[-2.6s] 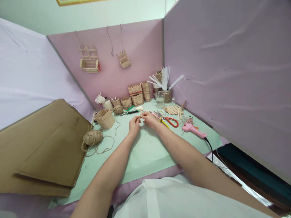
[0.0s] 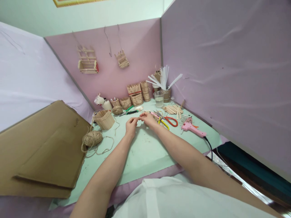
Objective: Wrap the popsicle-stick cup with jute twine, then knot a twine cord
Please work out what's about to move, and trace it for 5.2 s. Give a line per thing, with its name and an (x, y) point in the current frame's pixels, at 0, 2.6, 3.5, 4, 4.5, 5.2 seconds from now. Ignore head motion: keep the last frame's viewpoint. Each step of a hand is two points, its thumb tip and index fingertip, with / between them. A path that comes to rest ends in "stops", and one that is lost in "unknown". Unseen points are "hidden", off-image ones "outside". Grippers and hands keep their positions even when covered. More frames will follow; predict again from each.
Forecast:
jute twine cord: (139, 119) (138, 122) (144, 122) (147, 120) (144, 119) (140, 117)
right hand: (139, 118)/(140, 116) (137, 119)/(137, 120) (143, 114)/(144, 116) (147, 111)/(147, 112) (146, 109)/(146, 111) (143, 110)/(141, 117)

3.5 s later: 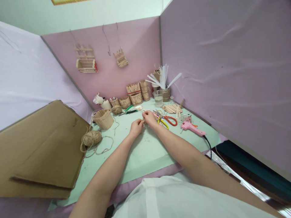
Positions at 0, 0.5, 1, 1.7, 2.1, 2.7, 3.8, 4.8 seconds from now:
jute twine cord: (144, 121) (146, 119) (143, 118) (139, 116) (140, 118) (144, 119) (139, 117) (140, 117)
left hand: (144, 121)/(144, 125) (146, 120)/(146, 124) (143, 119)/(144, 121) (138, 117)/(140, 117) (141, 118)/(141, 122) (143, 120)/(144, 124) (137, 118)/(139, 119) (140, 118)/(142, 119)
right hand: (143, 114)/(143, 115) (147, 111)/(147, 111) (145, 108)/(146, 110) (142, 110)/(140, 116) (137, 115)/(139, 117) (144, 111)/(144, 114) (142, 117)/(138, 116) (140, 114)/(140, 117)

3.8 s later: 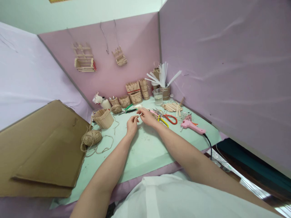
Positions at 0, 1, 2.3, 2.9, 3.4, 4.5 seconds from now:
right hand: (142, 116)/(137, 115) (139, 113)/(140, 115) (137, 115)/(138, 116) (137, 117)/(137, 118) (137, 118)/(137, 119) (137, 119)/(136, 121)

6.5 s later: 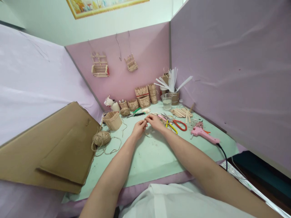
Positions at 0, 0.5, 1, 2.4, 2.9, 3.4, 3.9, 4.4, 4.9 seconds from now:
jute twine cord: (146, 121) (147, 122) (153, 122) (148, 122) stops
left hand: (147, 120)/(147, 123) (148, 122)/(148, 125) (154, 125)/(153, 128) (148, 122)/(149, 125) (150, 123)/(150, 124) (151, 123)/(151, 124) (149, 123)/(148, 124) (146, 122)/(147, 122) (144, 121)/(145, 123)
right hand: (146, 118)/(146, 120) (148, 119)/(148, 121) (154, 117)/(154, 118) (147, 119)/(148, 121) (147, 121)/(150, 121) (151, 118)/(153, 118) stops

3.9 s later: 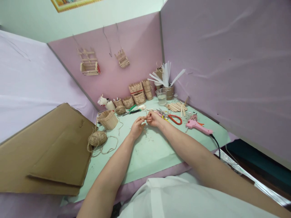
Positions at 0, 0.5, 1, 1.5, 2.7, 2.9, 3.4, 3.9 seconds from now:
left hand: (144, 119)/(143, 121) (141, 119)/(142, 119) (139, 118)/(140, 120) (139, 117)/(140, 119) (141, 118)/(143, 120) stops
right hand: (147, 114)/(150, 114) (146, 114)/(149, 114) (146, 113)/(150, 114) (144, 109)/(144, 117) (141, 117)/(142, 117) (140, 117)/(144, 117) (142, 117)/(143, 117) (143, 118)/(142, 118)

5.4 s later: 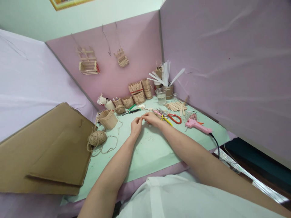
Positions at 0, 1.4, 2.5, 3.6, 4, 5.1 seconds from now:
left hand: (142, 118)/(144, 119) (141, 120)/(142, 120) (141, 118)/(141, 119) (142, 118)/(141, 118) (144, 119)/(144, 123) (147, 120)/(147, 124)
right hand: (141, 117)/(142, 119) (143, 118)/(143, 121) (142, 118)/(141, 119) (141, 117)/(141, 119) (143, 117)/(142, 118) (147, 113)/(147, 114)

